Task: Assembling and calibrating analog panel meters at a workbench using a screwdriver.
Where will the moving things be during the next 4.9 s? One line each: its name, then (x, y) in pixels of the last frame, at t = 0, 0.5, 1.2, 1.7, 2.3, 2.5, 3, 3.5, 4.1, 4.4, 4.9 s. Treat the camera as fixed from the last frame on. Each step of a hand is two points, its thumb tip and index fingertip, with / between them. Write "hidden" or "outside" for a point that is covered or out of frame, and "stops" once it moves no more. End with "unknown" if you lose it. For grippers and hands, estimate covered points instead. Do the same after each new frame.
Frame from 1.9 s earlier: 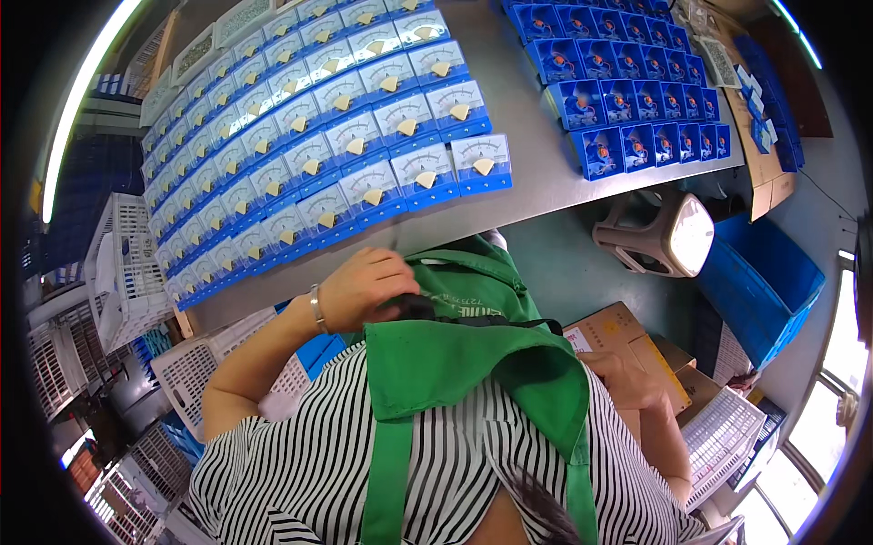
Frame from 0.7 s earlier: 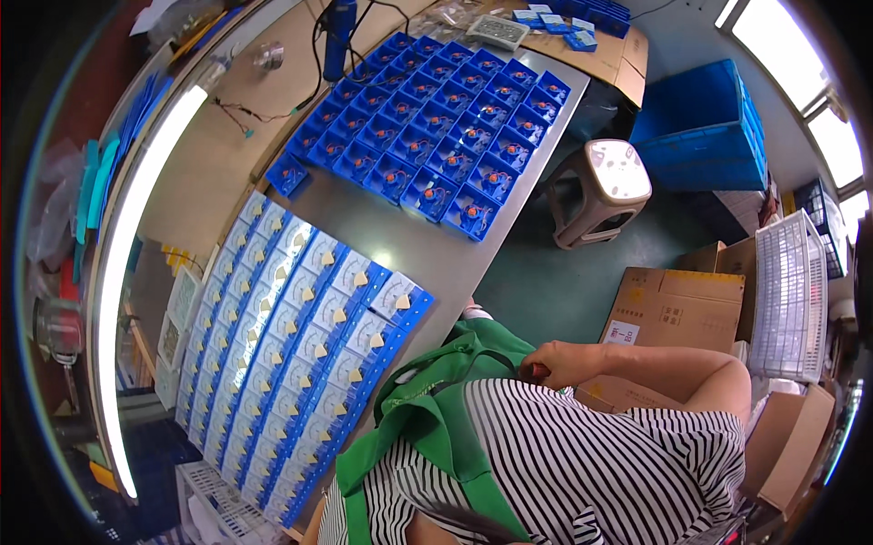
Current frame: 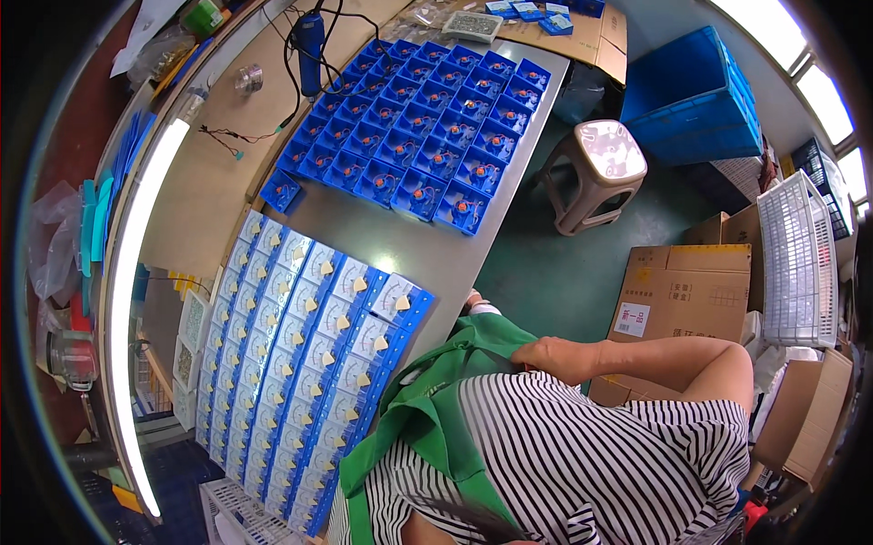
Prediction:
blue analog panel meter: (402, 301) (402, 301) (403, 300) (344, 290) (335, 306) (335, 308) (337, 306) (338, 303) (339, 307) (341, 308) (334, 304)
red-handled screwdriver: hidden hidden (456, 259) (397, 305) hidden hidden hidden hidden hidden hidden (312, 276)
left hand: (344, 402)/(358, 379) (373, 469)/(374, 448) (411, 312)/(383, 285) (344, 307)/(299, 265) (336, 325)/(289, 283) (336, 328)/(288, 285) (334, 324)/(288, 285) (335, 321)/(291, 285) (341, 326)/(292, 289) (343, 326)/(293, 290) (351, 314)/(302, 280)
right hand: (532, 384)/(524, 374) (538, 371)/(530, 360) (443, 271)/(437, 263) (368, 289)/(364, 292) (358, 305)/(349, 303) (360, 306)/(353, 304) (364, 301)/(362, 304) (365, 298)/(370, 304) (363, 302)/(369, 311) (368, 301)/(370, 309) (313, 281)/(302, 263)

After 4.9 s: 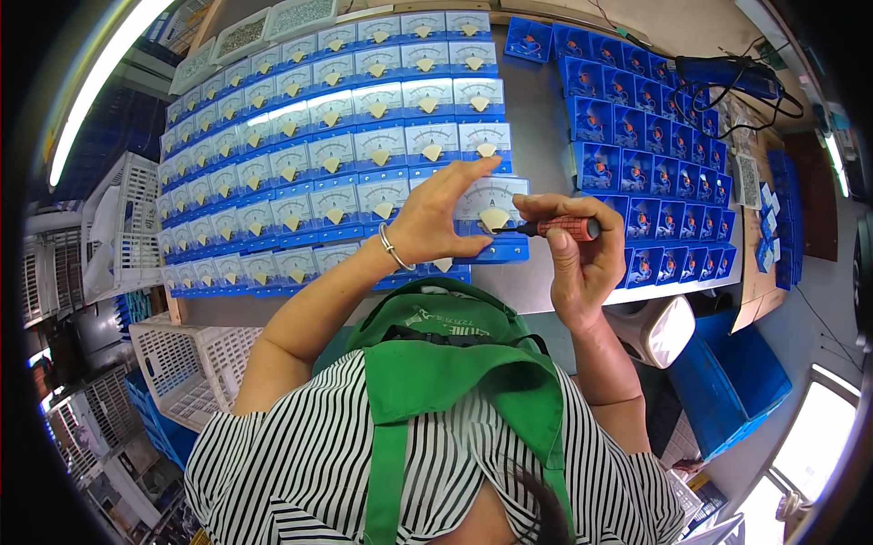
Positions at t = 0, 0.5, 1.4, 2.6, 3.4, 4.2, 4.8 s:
blue analog panel meter: (491, 219) (478, 224) (470, 231) (479, 243) (537, 95) (542, 72) (542, 72)
blue analog panel meter: (498, 190) (498, 190) (498, 190) (498, 190) (491, 206) (508, 218) (504, 221)
red-handled screwdriver: (559, 229) (538, 239) (514, 267) (541, 254) hidden (515, 274) (498, 276)
left hand: (485, 240)/(497, 162) (478, 247)/(495, 167) (474, 255)/(491, 178) (472, 258)/(485, 182) (473, 236)/(489, 184) (498, 239)/(509, 160) (494, 242)/(501, 160)
right hand: (553, 233)/(567, 202) (533, 253)/(535, 215) (491, 272)/(503, 248) (529, 256)/(543, 234) (526, 113)/(533, 116) (511, 234)/(509, 229) (509, 229)/(507, 221)

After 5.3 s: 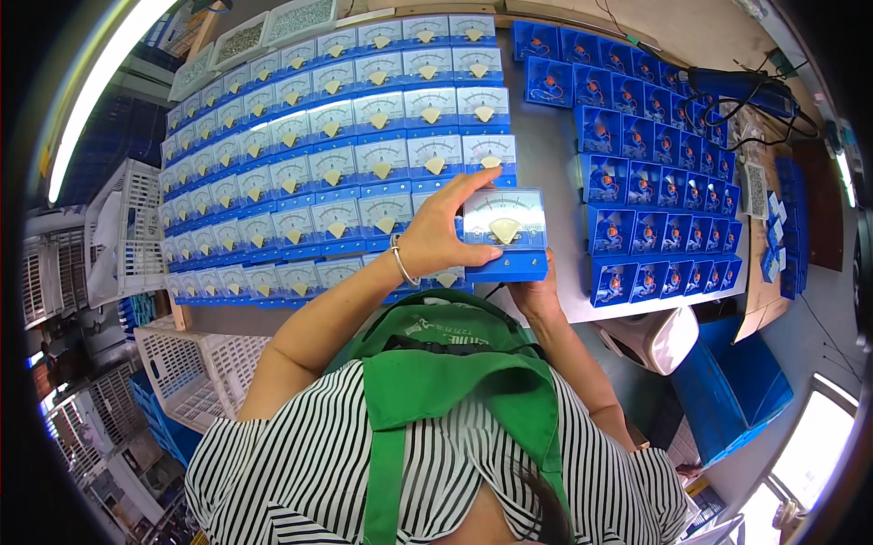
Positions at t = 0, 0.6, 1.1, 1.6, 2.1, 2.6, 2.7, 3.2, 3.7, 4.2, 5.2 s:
blue analog panel meter: (505, 234) (487, 236) (490, 245) (484, 242) (484, 247) (484, 249) (483, 247) (497, 237) (501, 254) (499, 248) (550, 127)
blue analog panel meter: (488, 155) (488, 155) (488, 155) (488, 155) (488, 155) (488, 155) (488, 155) (488, 155) (488, 155) (488, 155) (522, 179)
red-handled screwdriver: (496, 289) (569, 242) (549, 248) (522, 278) (527, 273) (541, 270) (539, 265) (514, 295) (500, 303) (504, 300) (578, 244)
left hand: (494, 258)/(499, 174) (478, 256)/(485, 178) (482, 266)/(496, 185) (477, 265)/(491, 184) (477, 269)/(492, 189) (475, 269)/(489, 190) (476, 269)/(490, 190) (487, 267)/(483, 167) (491, 278)/(490, 181) unknown
right hand: (530, 250)/(507, 230) (556, 239)/(563, 211) (542, 254)/(554, 223) (509, 294)/(504, 261) (508, 283)/(540, 259) (529, 271)/(545, 249) (529, 269)/(546, 245) (509, 256)/(504, 257) (505, 268)/(504, 262) (508, 265)/(504, 261) (567, 201)/(564, 196)

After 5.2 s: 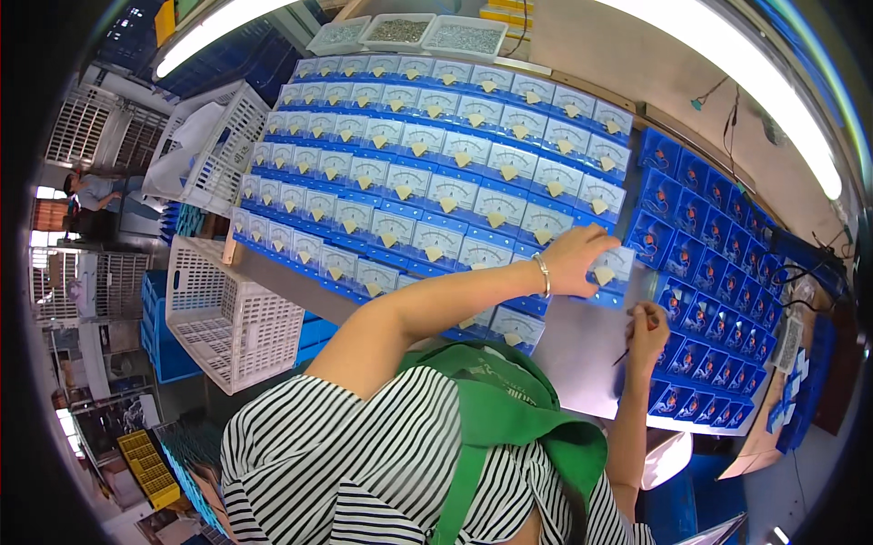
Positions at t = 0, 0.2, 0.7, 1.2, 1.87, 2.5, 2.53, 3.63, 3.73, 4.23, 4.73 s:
blue analog panel meter: (607, 274) (591, 310) (582, 326) (581, 322) (567, 311) (568, 320) (567, 319) (562, 323) (563, 324) (570, 322) (574, 322)
red-handled screwdriver: (629, 346) (576, 360) (553, 366) (582, 361) (628, 350) (610, 350) (605, 353) (605, 358) (606, 359) (628, 359) (555, 368)
left hand: (589, 286)/(614, 242) (577, 326)/(615, 263) (568, 344)/(607, 266) (568, 342)/(601, 263) (551, 327)/(585, 265) (553, 332)/(594, 275) (551, 333)/(592, 276) (545, 337)/(585, 276) (545, 338)/(584, 276) (551, 339)/(584, 265) (561, 340)/(586, 261)
right hand: (634, 306)/(633, 301) (591, 323)/(586, 325) (576, 335)/(577, 322) (577, 344)/(575, 321) (623, 343)/(636, 324) (611, 349)/(631, 327) (600, 355)/(619, 330) (592, 357)/(606, 342) (596, 355)/(612, 341) (640, 345)/(640, 341) (568, 338)/(567, 336)

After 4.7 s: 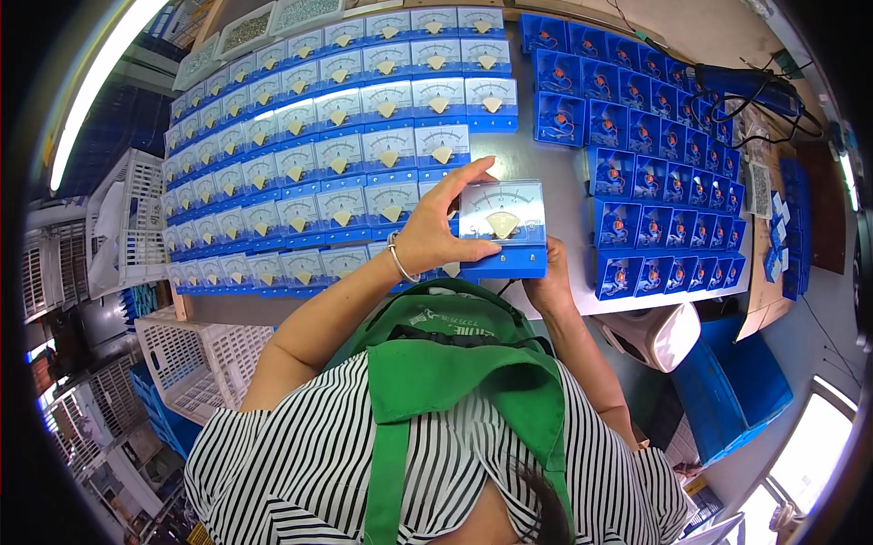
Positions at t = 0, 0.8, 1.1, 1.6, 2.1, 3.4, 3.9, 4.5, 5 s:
blue analog panel meter: (502, 229) (505, 223) (555, 167) (565, 167) stops
blue analog panel meter: (491, 102) (491, 102) (491, 102) (505, 114) (515, 227) (503, 225) (498, 225) (492, 225) (488, 232)
red-handled screwdriver: (507, 285) (536, 284) (546, 188) (556, 213) (508, 284) (511, 280) (565, 236) (540, 245) (527, 267)
left hand: (494, 253)/(490, 162) (499, 249)/(496, 165) (478, 163)/(485, 118) (490, 135)/(497, 90) (501, 250)/(517, 162) (492, 247)/(495, 161) unknown
right hand: (509, 249)/(508, 247) (548, 229)/(535, 231) (539, 183)/(546, 187) (539, 207)/(542, 197) (519, 236)/(515, 226) (523, 244)/(516, 234) (560, 238)/(578, 210) (531, 245)/(556, 227) (498, 268)/(530, 247)

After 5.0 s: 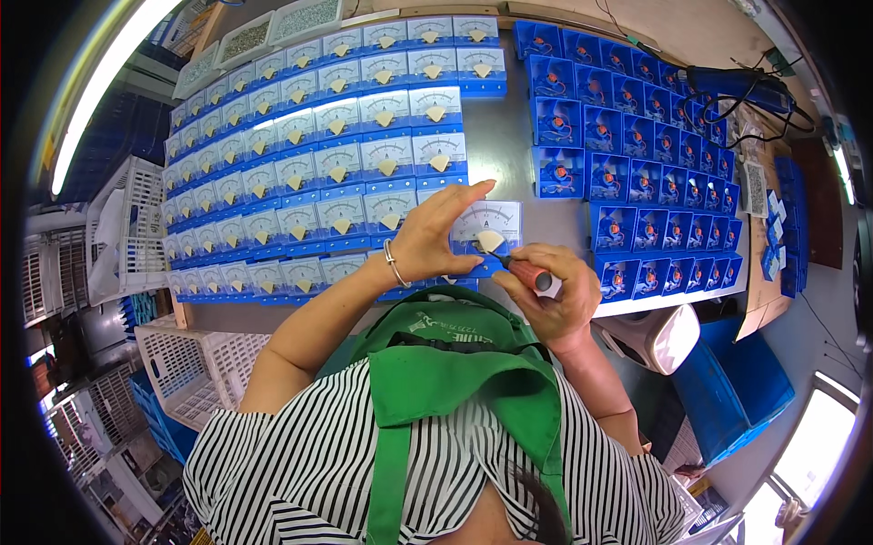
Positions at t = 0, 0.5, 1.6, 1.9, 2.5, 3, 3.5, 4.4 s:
blue analog panel meter: (486, 237) (486, 242) (493, 249) (546, 243) (574, 225) stops
blue analog panel meter: (480, 69) (480, 69) (480, 69) (480, 69) (482, 75) (516, 212) (510, 246) (508, 241)
red-handled screwdriver: (524, 271) (531, 269) (546, 290) (557, 258) (549, 256) (522, 278) (503, 300) (503, 295)
left hand: (475, 259)/(493, 186) (477, 265)/(493, 187) (482, 272)/(493, 189) (476, 244)/(482, 189) (469, 86)/(477, 50) (499, 235)/(512, 156) (495, 268)/(507, 181) (494, 263)/(501, 176)
right hand: (495, 272)/(526, 251) (510, 276)/(542, 253) (538, 247)/(531, 254) (539, 250)/(546, 259) (540, 249)/(547, 230) (523, 233)/(515, 231) (514, 256)/(508, 242) (511, 261)/(508, 247)

